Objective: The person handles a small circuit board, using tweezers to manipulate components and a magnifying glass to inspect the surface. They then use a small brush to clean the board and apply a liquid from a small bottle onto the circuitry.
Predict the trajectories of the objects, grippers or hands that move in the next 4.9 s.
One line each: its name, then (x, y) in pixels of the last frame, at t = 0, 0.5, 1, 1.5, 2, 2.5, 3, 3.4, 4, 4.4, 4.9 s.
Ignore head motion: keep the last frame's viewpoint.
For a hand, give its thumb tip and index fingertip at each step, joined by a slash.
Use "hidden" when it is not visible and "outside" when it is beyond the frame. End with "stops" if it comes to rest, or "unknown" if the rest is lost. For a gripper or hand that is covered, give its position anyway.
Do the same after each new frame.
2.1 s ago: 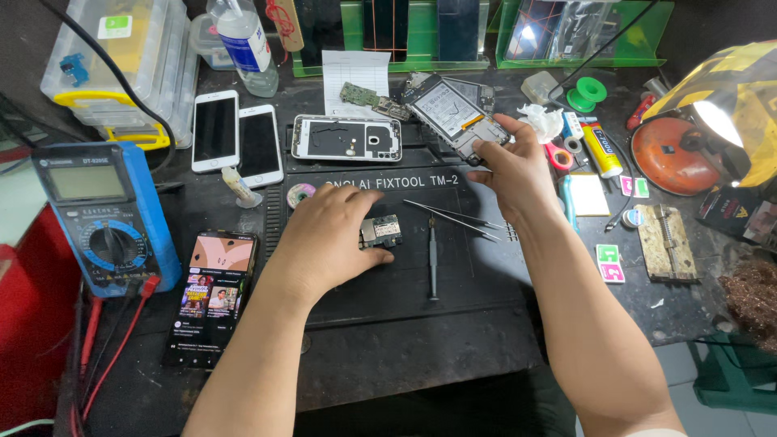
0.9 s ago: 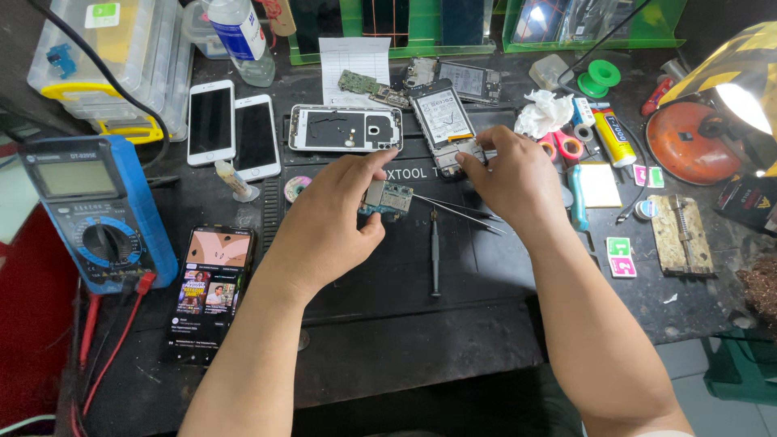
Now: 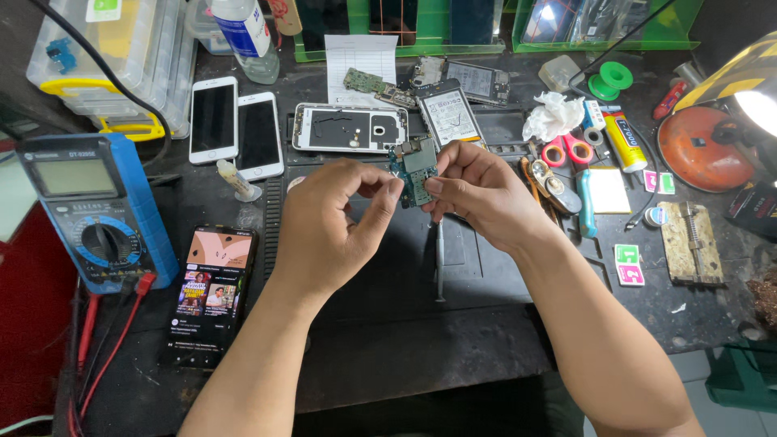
small blue-green circuit board: (415, 171) (418, 184) (416, 160) (410, 162) (394, 189) (398, 187) (415, 165) (414, 160) (417, 178) stops
left hand: (397, 188)/(396, 191) (395, 187)/(395, 198) (384, 174)/(390, 170) (381, 177)/(383, 176) (360, 165)/(370, 163) (367, 163)/(374, 162) (387, 176)/(377, 163) (389, 171)/(382, 160) (408, 183)/(404, 163) (415, 189)/(408, 169) (419, 192)/(414, 172)
right hand: (429, 183)/(439, 175) (449, 155)/(436, 163) (449, 156)/(450, 159) (446, 160)/(448, 164) (434, 190)/(433, 207) (440, 185)/(440, 205) (440, 174)/(457, 170) (433, 184)/(458, 179) (421, 175)/(448, 175) (426, 170)/(448, 175) (435, 168)/(455, 177)

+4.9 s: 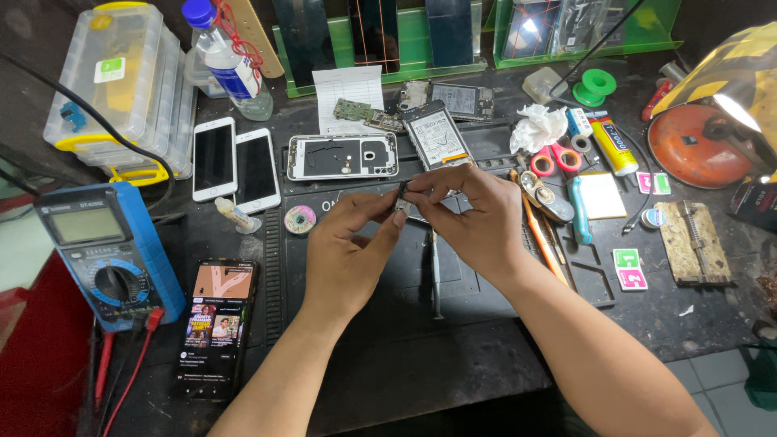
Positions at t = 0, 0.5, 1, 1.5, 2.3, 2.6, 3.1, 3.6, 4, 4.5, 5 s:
small blue-green circuit board: (402, 202) (404, 198) (402, 193) (402, 193) (404, 196) (404, 202) (392, 216) (307, 195) (303, 186) (317, 185) (367, 191)
left hand: (400, 215)/(395, 196) (399, 213)/(400, 195) (401, 216)/(396, 192) (403, 213)/(400, 195) (403, 213)/(398, 197) (407, 213)/(404, 195) (374, 204)/(380, 188) (284, 178)/(294, 160) (278, 172)/(282, 152) (294, 172)/(297, 154) (344, 183)/(339, 168)
right hand: (414, 191)/(432, 199) (415, 190)/(434, 199) (413, 189)/(441, 199) (412, 193)/(433, 201) (407, 192)/(430, 188) (412, 194)/(420, 179) (421, 224)/(420, 231) (404, 194)/(413, 207) (361, 153)/(364, 145) (359, 138)/(361, 131) (408, 194)/(398, 185)

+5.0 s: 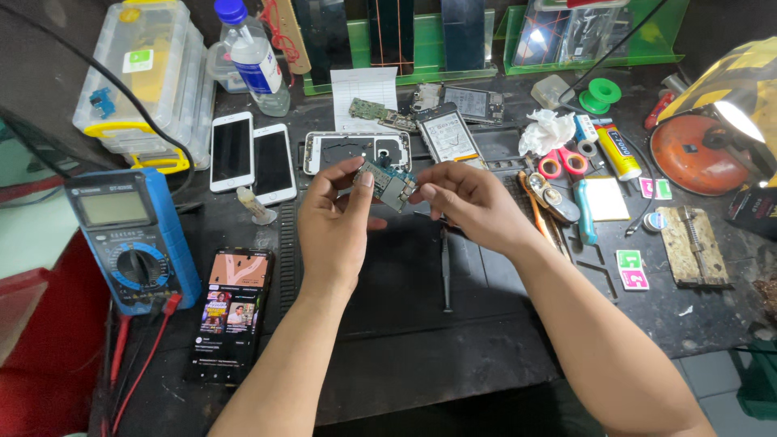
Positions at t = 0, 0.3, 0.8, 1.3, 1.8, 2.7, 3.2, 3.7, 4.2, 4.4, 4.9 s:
small blue-green circuit board: (387, 186) (398, 197) (397, 177) (398, 178) (409, 185) (398, 177) (383, 168) (378, 167) (326, 150) (306, 143) (292, 142)
left hand: (366, 177)/(361, 162) (382, 183)/(374, 166) (407, 195)/(406, 196) (405, 195)/(407, 197) (412, 201)/(412, 203) (408, 194)/(411, 198) (390, 188)/(395, 193) (385, 185)/(391, 190) (340, 165)/(347, 167) (320, 159)/(331, 162) (300, 154)/(322, 169)
right hand: (426, 189)/(416, 181) (428, 196)/(418, 184) (429, 193)/(424, 183) (423, 203)/(424, 202) (425, 204)/(432, 202) (426, 202)/(425, 199) (429, 212)/(428, 212) (435, 208)/(431, 216) (426, 186)/(425, 186) (399, 165)/(399, 158) (372, 149)/(373, 145)

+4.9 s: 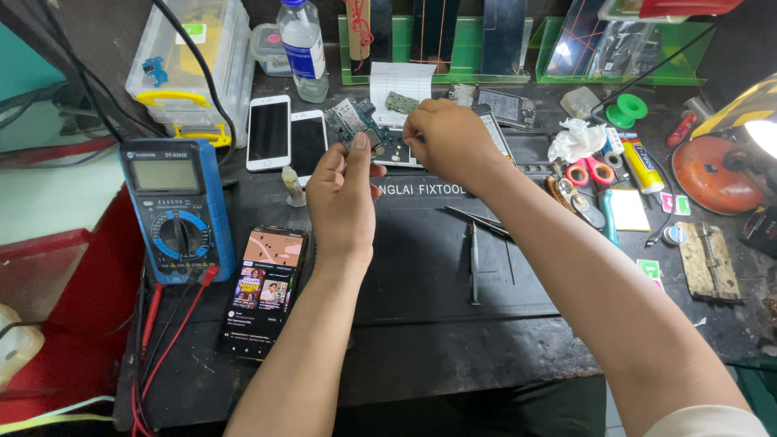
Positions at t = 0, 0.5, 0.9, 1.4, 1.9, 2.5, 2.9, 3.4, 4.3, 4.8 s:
small blue-green circuit board: (353, 125) (392, 135) (449, 164) (455, 170) (444, 176) (458, 174) (461, 179) (468, 185) (452, 175) (379, 148)
left hand: (361, 136)/(377, 154) (388, 153)/(400, 176) (451, 178)/(450, 179) (450, 179)/(453, 151) (413, 167)/(458, 172) (436, 177)/(475, 205) (432, 190)/(460, 192) (445, 192)/(463, 225) (429, 178)/(467, 187) (351, 153)/(397, 148)
right hand: (413, 142)/(414, 138) (446, 147)/(442, 146) (474, 186)/(471, 171) (470, 200)/(471, 195) (467, 198)/(472, 190) (470, 206)/(479, 207) (469, 205)/(477, 211) (461, 213)/(466, 212) (453, 206)/(455, 202) (464, 196)/(458, 195)

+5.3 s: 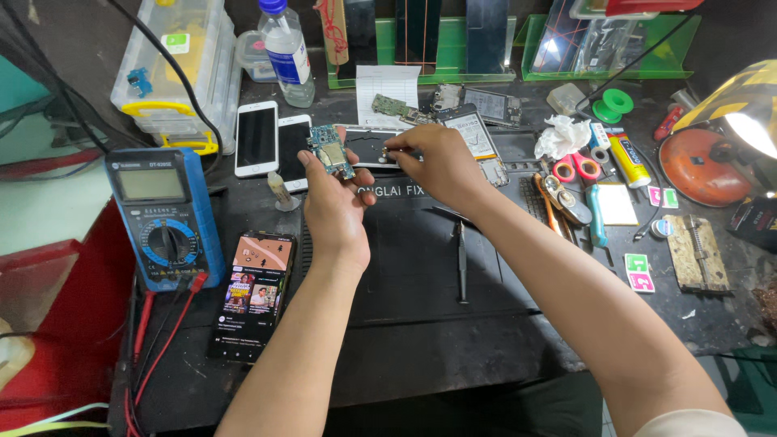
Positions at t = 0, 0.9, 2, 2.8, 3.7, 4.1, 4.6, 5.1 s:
small blue-green circuit board: (330, 152) (366, 154) (422, 169) (433, 178) (420, 175) (350, 155) (335, 151) (373, 158)
left hand: (292, 151)/(348, 154) (331, 158)/(395, 156) (396, 180)/(440, 190) (396, 189)/(438, 208) (384, 177)/(436, 194) (310, 159)/(360, 156) (292, 153)/(347, 153) (340, 156)/(380, 159)
right hand: (395, 152)/(388, 141) (429, 168)/(425, 165) (439, 199)/(451, 214) (438, 206)/(444, 220) (439, 200)/(433, 202) (447, 180)/(452, 171) (386, 152)/(382, 146) (367, 140)/(362, 139)

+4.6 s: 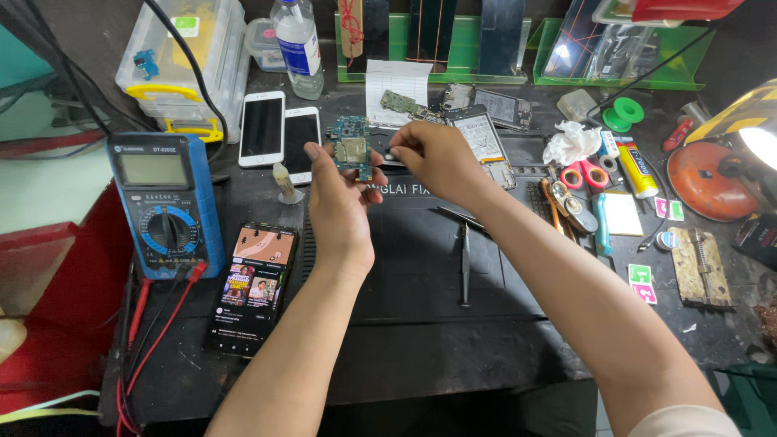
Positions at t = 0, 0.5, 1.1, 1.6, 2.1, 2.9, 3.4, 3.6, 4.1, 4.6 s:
small blue-green circuit board: (350, 148) (387, 157) (438, 192) (464, 202) (465, 206) (464, 194) (456, 208) (459, 211) (461, 206) (442, 262)
left hand: (306, 147)/(360, 151) (354, 153)/(393, 159) (432, 172)/(435, 196) (456, 199)/(445, 208) (460, 199)/(450, 198) (451, 191)/(450, 165) (452, 191)/(451, 187) (451, 189)/(450, 187) (461, 207)/(449, 186) (446, 251)/(439, 247)
right hand: (398, 151)/(394, 145) (379, 139)/(374, 137) (462, 188)/(456, 171) (479, 193)/(476, 199) (467, 208)/(470, 210) (483, 190)/(475, 198) (470, 205)/(467, 200) (473, 202)/(466, 203) (478, 200)/(469, 205) (501, 301)/(501, 286)

